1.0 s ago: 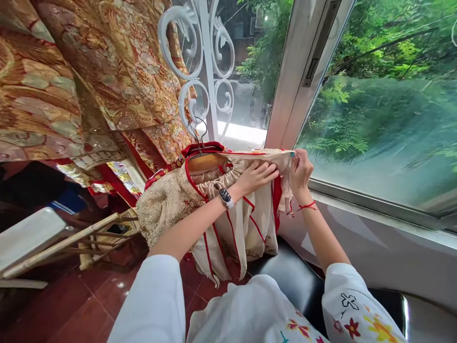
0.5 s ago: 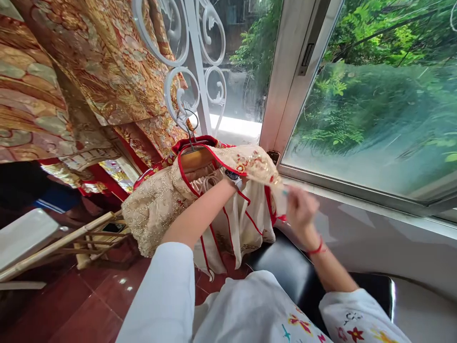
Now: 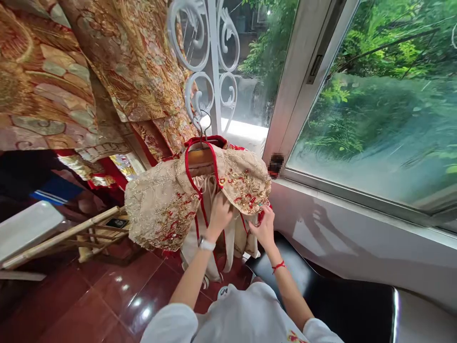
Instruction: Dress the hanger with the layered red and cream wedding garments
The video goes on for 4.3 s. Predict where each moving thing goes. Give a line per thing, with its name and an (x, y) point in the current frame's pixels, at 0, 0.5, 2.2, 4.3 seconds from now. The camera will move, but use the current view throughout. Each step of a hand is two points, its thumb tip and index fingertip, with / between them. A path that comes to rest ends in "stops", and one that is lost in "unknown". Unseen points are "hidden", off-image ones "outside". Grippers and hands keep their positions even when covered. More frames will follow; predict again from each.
cream embroidered jacket with red trim: (200, 193) (214, 189) (222, 193) (219, 190)
right hand: (252, 216)/(260, 205) (265, 212)/(265, 207) (269, 222)/(272, 220) (251, 223)/(256, 228)

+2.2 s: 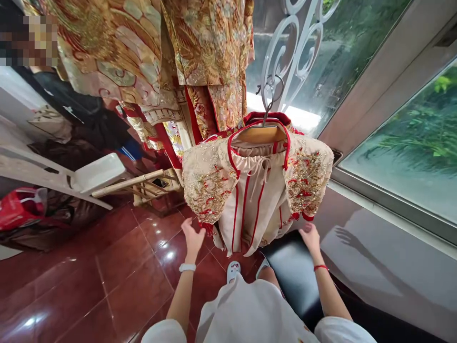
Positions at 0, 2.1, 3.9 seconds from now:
left hand: (199, 224)/(191, 217) (208, 220)/(203, 216) (256, 246)/(254, 245)
right hand: (302, 222)/(305, 221) (280, 217)/(283, 223) (261, 251)/(264, 254)

